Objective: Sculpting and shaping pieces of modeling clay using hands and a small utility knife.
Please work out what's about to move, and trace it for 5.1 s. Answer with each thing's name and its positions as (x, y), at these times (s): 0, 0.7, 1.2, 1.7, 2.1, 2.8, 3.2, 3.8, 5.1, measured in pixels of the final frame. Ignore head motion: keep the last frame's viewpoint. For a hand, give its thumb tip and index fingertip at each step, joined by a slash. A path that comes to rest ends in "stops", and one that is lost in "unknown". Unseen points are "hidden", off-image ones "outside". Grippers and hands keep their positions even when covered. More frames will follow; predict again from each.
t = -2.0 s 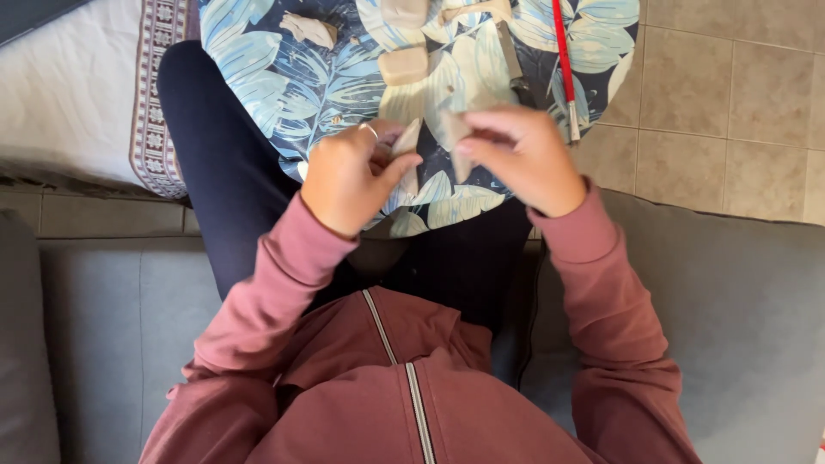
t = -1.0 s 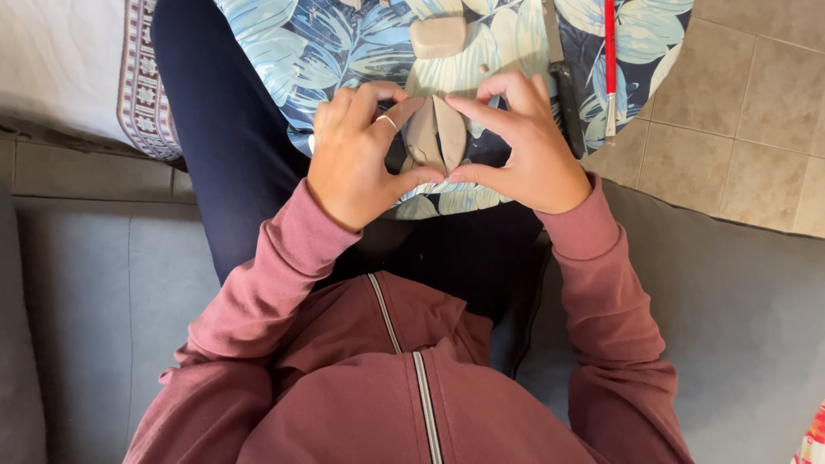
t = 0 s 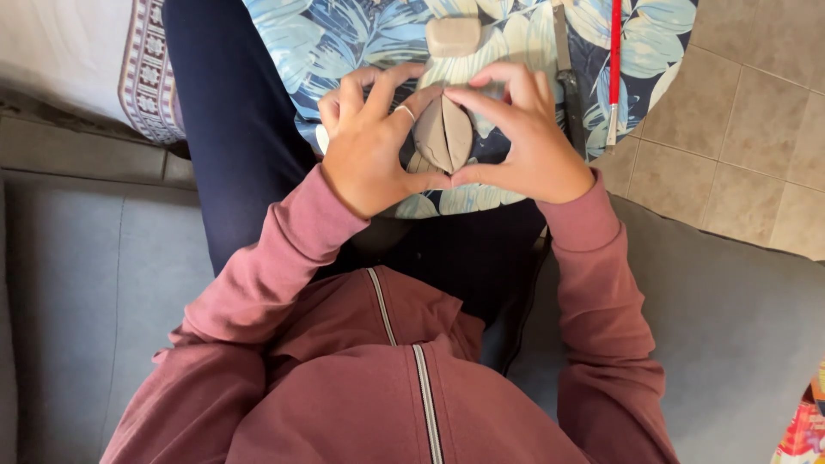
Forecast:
half-oval clay piece: (432, 135) (442, 125) (442, 125) (435, 129) (434, 127) (441, 122) (435, 126) (433, 124) (436, 130)
left hand: (457, 185)/(440, 87) (436, 193)/(435, 83) (445, 201)/(437, 86) (448, 178)/(415, 59) (444, 178)/(428, 79) (449, 184)/(450, 133) (436, 181)/(458, 148) (412, 184)/(423, 144) (415, 141)/(437, 72)
right hand: (446, 182)/(447, 95) (447, 173)/(455, 89) (443, 178)/(453, 85) (453, 166)/(454, 96) (446, 175)/(455, 92) (459, 181)/(466, 131) (482, 179)/(468, 155) (471, 192)/(448, 173) (469, 142)/(490, 83)

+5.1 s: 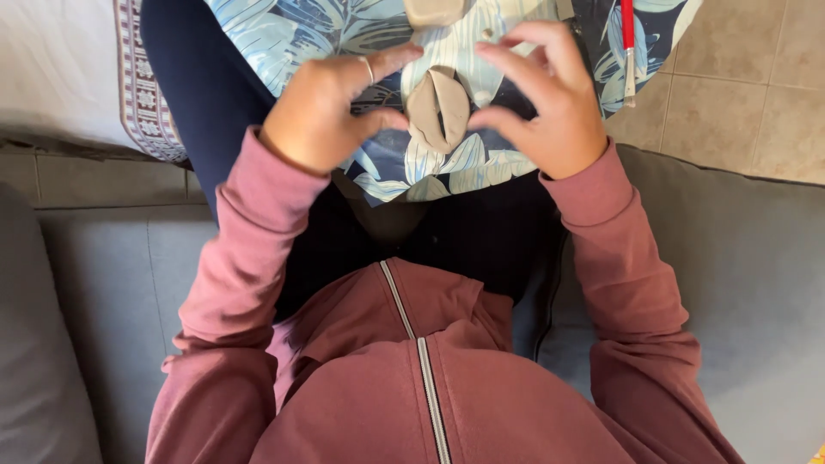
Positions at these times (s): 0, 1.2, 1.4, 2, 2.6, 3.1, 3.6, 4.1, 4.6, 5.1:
left hand: (406, 125)/(417, 47) (419, 190)/(407, 107) (411, 189)/(411, 107) (378, 172)/(370, 91) (442, 189)/(411, 112) (444, 195)/(418, 120) (402, 176)/(400, 95) (431, 165)/(384, 102) (426, 161)/(395, 103) (426, 158)/(394, 102)
right hand: (464, 118)/(478, 50) (437, 104)/(414, 59) (427, 110)/(401, 85) (477, 158)/(429, 153) (434, 157)/(410, 98) (494, 156)/(462, 129) (456, 189)/(430, 145) (425, 169)/(403, 120) (458, 111)/(429, 56) (460, 147)/(424, 130)

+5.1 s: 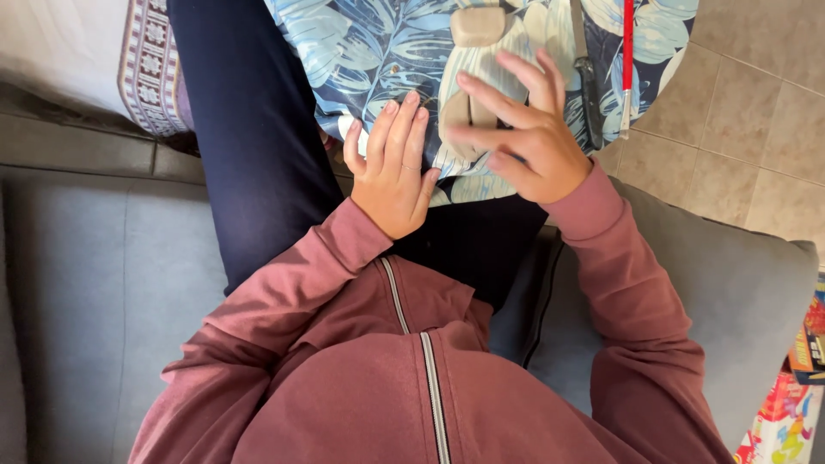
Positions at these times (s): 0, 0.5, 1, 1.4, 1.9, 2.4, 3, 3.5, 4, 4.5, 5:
left hand: (441, 168)/(421, 112) (470, 181)/(439, 105) (469, 179)/(441, 107) (441, 171)/(446, 105) (489, 176)/(457, 88) (486, 167)/(471, 69) (490, 165)/(456, 88) (500, 171)/(453, 51) (496, 173)/(458, 77) (488, 166)/(468, 74) (492, 166)/(461, 78)
right hand: (485, 159)/(448, 141) (480, 172)/(451, 146) (494, 171)/(467, 162) (493, 179)/(470, 160) (490, 130)/(470, 90) (500, 115)/(485, 66) (478, 128)/(461, 86) (481, 120)/(452, 96) (493, 118)/(458, 89) (483, 137)/(462, 98) (488, 137)/(466, 100)

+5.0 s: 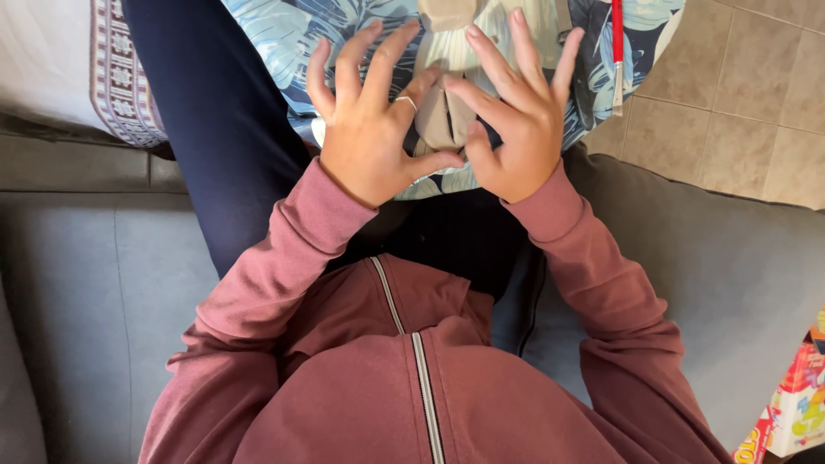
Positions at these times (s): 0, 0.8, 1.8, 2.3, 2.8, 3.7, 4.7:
left hand: (476, 158)/(438, 65) (471, 148)/(433, 92) (461, 163)/(439, 74) (465, 171)/(437, 64) (464, 166)/(445, 71) (461, 158)/(444, 76) (466, 158)/(442, 79)
right hand: (471, 126)/(444, 88) (490, 119)/(453, 78) (464, 128)/(436, 86) (468, 125)/(431, 90) (500, 135)/(460, 103) (500, 166)/(464, 132) (488, 168)/(467, 127)

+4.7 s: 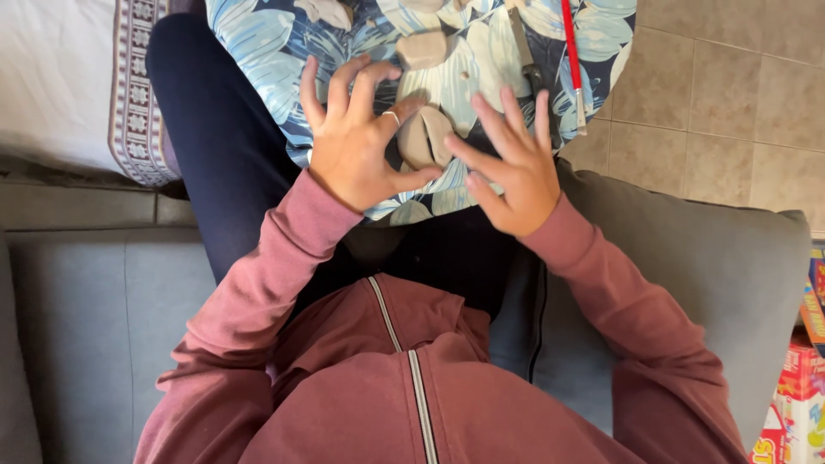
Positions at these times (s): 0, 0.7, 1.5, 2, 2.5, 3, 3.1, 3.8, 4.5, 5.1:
left hand: (446, 167)/(418, 99) (422, 168)/(392, 114) (421, 167)/(394, 125) (456, 168)/(391, 69) (448, 165)/(369, 81) (443, 215)/(381, 142) (439, 222)/(387, 147) (369, 189)/(332, 135) (372, 188)/(334, 137) (368, 186)/(335, 143)
right hand: (469, 177)/(445, 140) (442, 173)/(420, 121) (447, 156)/(462, 65) (453, 120)/(457, 44) (494, 116)/(449, 102) (452, 197)/(464, 142) (448, 207)/(463, 148) (394, 145)/(415, 88) (435, 168)/(458, 78) (409, 220)/(450, 160)

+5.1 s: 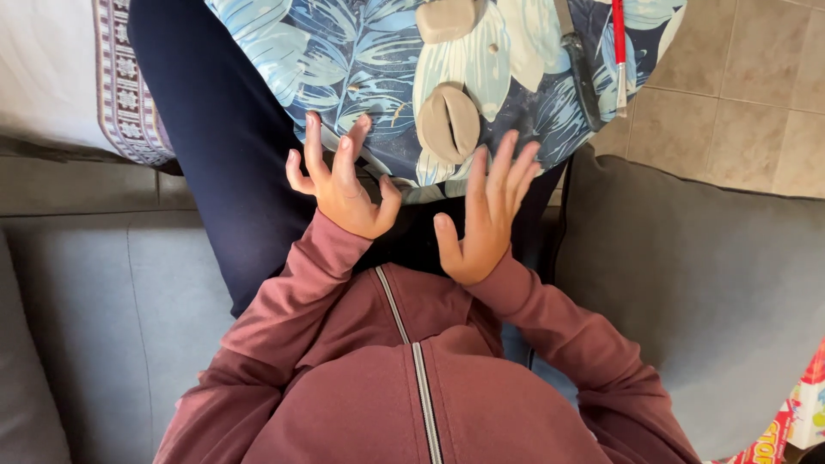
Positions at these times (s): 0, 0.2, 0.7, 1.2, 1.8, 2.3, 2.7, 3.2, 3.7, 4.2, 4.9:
left hand: (385, 170)/(352, 127) (387, 169)/(349, 126) (389, 172)/(352, 127) (392, 173)/(356, 129) (399, 172)/(362, 126) (453, 186)/(462, 132) (478, 184)/(484, 121) (471, 167)/(403, 60) (478, 165)/(429, 42) (469, 202)/(412, 106) (418, 206)/(391, 123)
right hand: (431, 211)/(477, 145) (434, 222)/(466, 157) (461, 142)/(448, 87) (485, 168)/(467, 123) (505, 170)/(476, 141) (492, 164)/(476, 125) (498, 126)/(479, 65) (470, 198)/(483, 120) (512, 148)/(502, 67) (466, 215)/(481, 136) (457, 124)/(443, 85)

